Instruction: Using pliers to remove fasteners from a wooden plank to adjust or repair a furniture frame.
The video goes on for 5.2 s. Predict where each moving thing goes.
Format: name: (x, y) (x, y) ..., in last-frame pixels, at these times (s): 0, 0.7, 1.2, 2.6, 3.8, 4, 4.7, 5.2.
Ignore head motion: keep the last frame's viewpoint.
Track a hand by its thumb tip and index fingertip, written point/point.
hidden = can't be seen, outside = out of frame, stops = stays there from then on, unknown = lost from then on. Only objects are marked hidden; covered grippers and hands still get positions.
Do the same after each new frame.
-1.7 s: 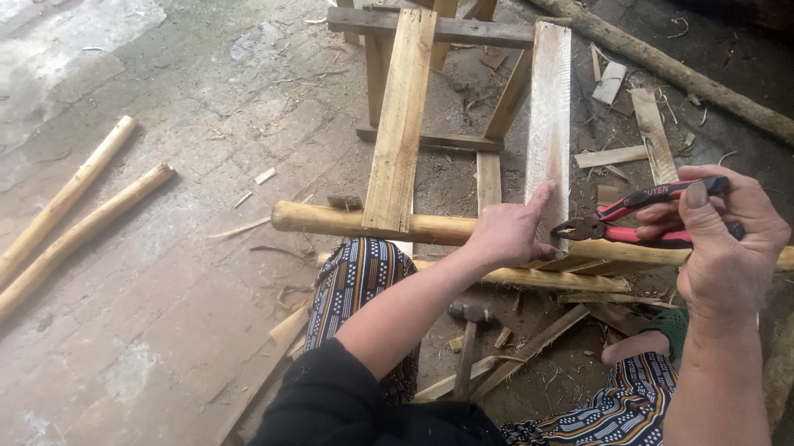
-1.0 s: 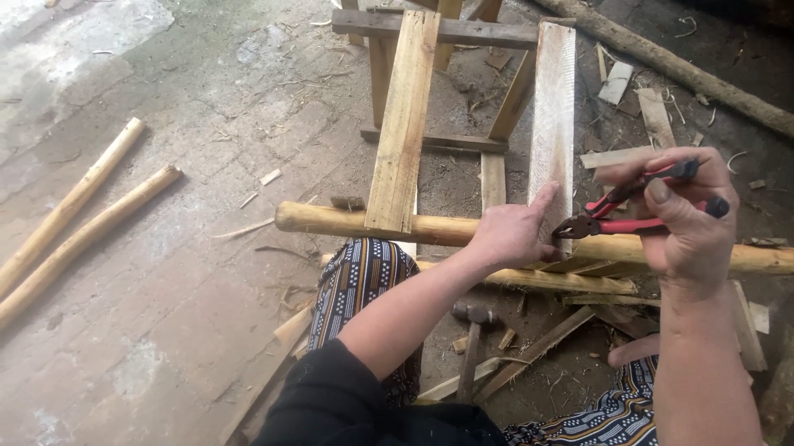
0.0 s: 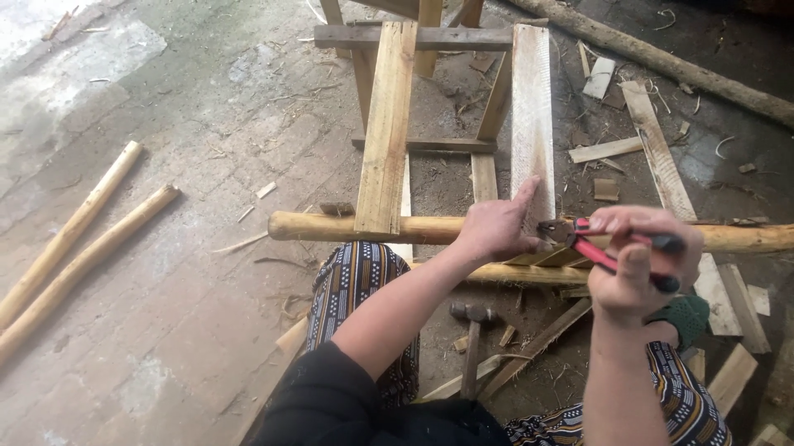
red and black pliers: (595, 240) (601, 225) (588, 243) (607, 192) (605, 199) stops
right hand: (638, 249)/(642, 227) (655, 200)/(644, 195) (633, 235)/(642, 224) (641, 139)/(639, 139) (644, 168)/(627, 145) (628, 177)/(621, 158) (638, 173)/(631, 157) (641, 165)/(629, 150)

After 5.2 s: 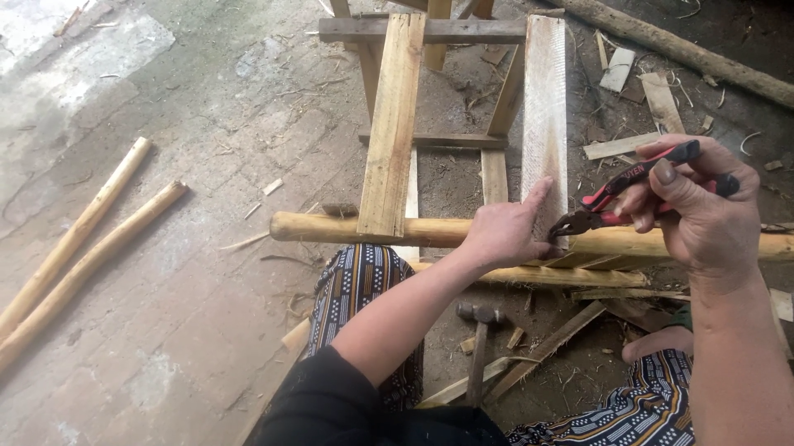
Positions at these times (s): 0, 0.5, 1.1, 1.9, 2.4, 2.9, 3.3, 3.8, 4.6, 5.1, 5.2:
red and black pliers: (615, 204) (614, 202) (610, 203) (609, 209) (617, 217) (625, 213) (592, 195) (566, 174) (590, 167) (610, 195) (611, 196)
left hand: (550, 250)/(545, 174) (551, 250)/(545, 173) (548, 250)/(545, 171) (546, 247)/(546, 172) (564, 259)/(549, 174) (563, 253)/(547, 173) (557, 256)/(546, 172) (563, 256)/(540, 170) (132, 341)/(156, 311) (224, 252)/(205, 223) (373, 227)/(372, 193)
right hand: (662, 169)/(648, 152) (654, 173)/(641, 153) (647, 175)/(636, 155) (627, 193)/(623, 178) (643, 219)/(631, 187) (676, 181)/(652, 175) (593, 139)/(581, 147) (557, 96)/(551, 120) (593, 104)/(586, 116) (619, 166)/(623, 165) (625, 169)/(629, 164)

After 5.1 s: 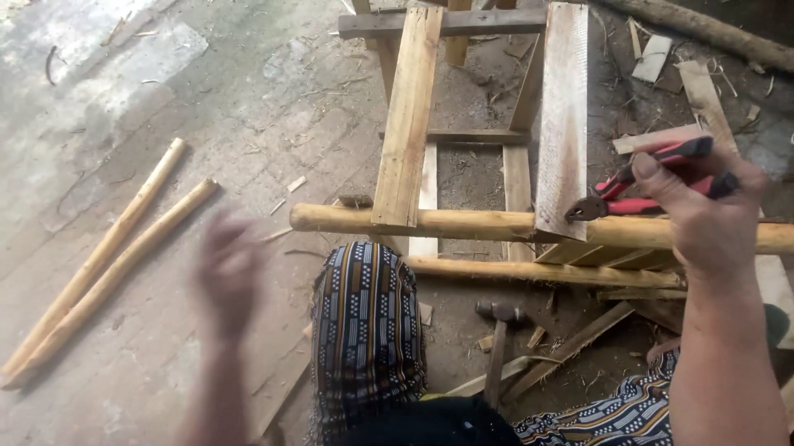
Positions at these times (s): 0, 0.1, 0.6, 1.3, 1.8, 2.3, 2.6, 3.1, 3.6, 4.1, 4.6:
red and black pliers: (633, 192) (634, 193) (668, 199) (637, 195) (633, 199) (615, 180) (606, 168) (577, 152) (640, 191) (656, 200) (641, 201)
left hand: (250, 250)/(232, 223) (387, 226)/(385, 192) (562, 261)/(565, 183) (561, 260)/(563, 180) (576, 253)/(565, 191) (581, 246)/(559, 168) stops
right hand: (643, 162)/(647, 160) (648, 164)/(653, 159) (704, 169)/(687, 138) (661, 165)/(661, 149) (669, 178)/(652, 159) (649, 118)/(629, 120) (622, 86)/(603, 105) (567, 67)/(565, 93) (664, 166)/(661, 150) (693, 179)/(680, 152) (649, 183)/(652, 164)

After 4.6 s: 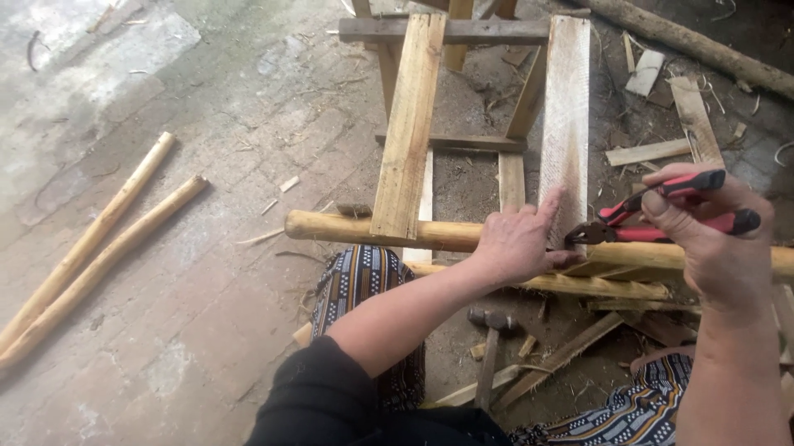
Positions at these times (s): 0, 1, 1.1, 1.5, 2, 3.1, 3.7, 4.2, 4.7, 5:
red and black pliers: (643, 219) (674, 221) (675, 219) (649, 238) (643, 255) (616, 346) (592, 340) (589, 332) (565, 307) (558, 303)
left hand: (578, 259)/(557, 180) (656, 237)/(656, 195) (653, 238)/(652, 200) (665, 242)/(661, 210) (597, 261)/(604, 176) (584, 233)/(579, 193) (567, 228)/(566, 189) (550, 236)/(568, 193) (544, 238)/(568, 193) (541, 237)/(565, 195)
right hand: (652, 202)/(656, 183) (676, 239)/(702, 161) (682, 266)/(734, 134) (683, 220)/(694, 193) (664, 239)/(713, 248) (609, 366)/(599, 339) (589, 364)/(577, 332) (595, 359)/(578, 319) (572, 323)/(557, 286) (567, 322)/(551, 291)

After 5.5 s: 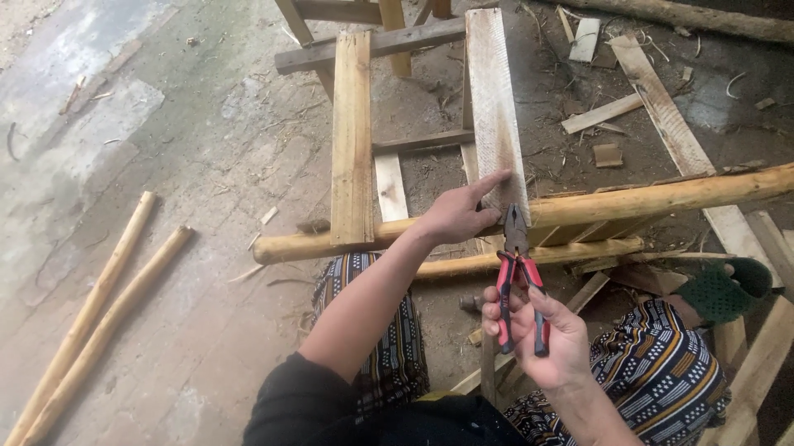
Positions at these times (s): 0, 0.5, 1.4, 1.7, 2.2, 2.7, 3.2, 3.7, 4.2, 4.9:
left hand: (491, 216)/(507, 170) (494, 219)/(511, 170) (513, 298)/(511, 293) (504, 290)/(507, 290) (507, 283)/(506, 287) (519, 280)/(527, 278) (521, 282)/(531, 282) (520, 282)/(531, 281) (514, 275)/(532, 290) (504, 257)/(545, 279)
right hand: (529, 293)/(505, 270) (511, 284)/(487, 281) (532, 280)/(507, 269) (525, 285)/(497, 287) (541, 282)/(518, 279) (550, 273)/(523, 272) (560, 274)/(530, 269) (558, 275)/(524, 275) (555, 283)/(538, 274) (589, 274)/(571, 260)

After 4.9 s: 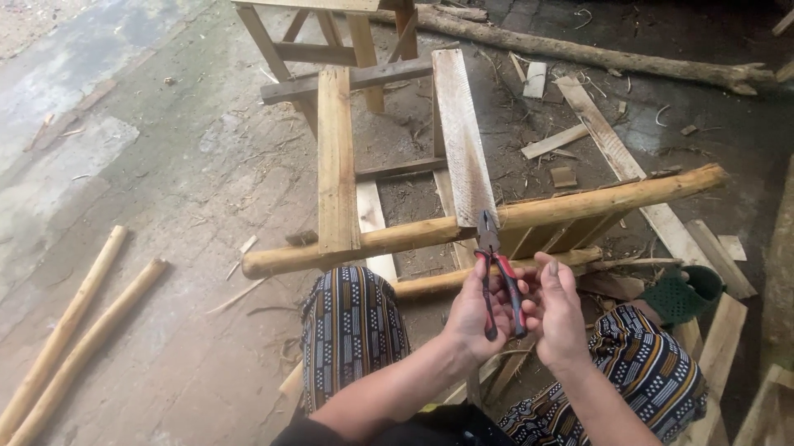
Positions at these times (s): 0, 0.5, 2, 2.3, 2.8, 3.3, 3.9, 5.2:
red and black pliers: (496, 270) (492, 268) (486, 271) (484, 272) (507, 282) (502, 293) (513, 314) (497, 263)
left hand: (479, 256)/(516, 273) (474, 256)/(509, 268) (471, 263)/(505, 273) (469, 267)/(502, 278) (506, 284)/(512, 299) (509, 313)/(505, 316) (514, 343)/(514, 336) (491, 256)/(508, 274)
right hand: (552, 263)/(538, 256) (514, 234)/(488, 254) (475, 259)/(471, 247) (471, 260)/(469, 250) (504, 262)/(493, 256) (489, 285)/(494, 274) (499, 308)/(512, 298) (513, 278)/(513, 254)

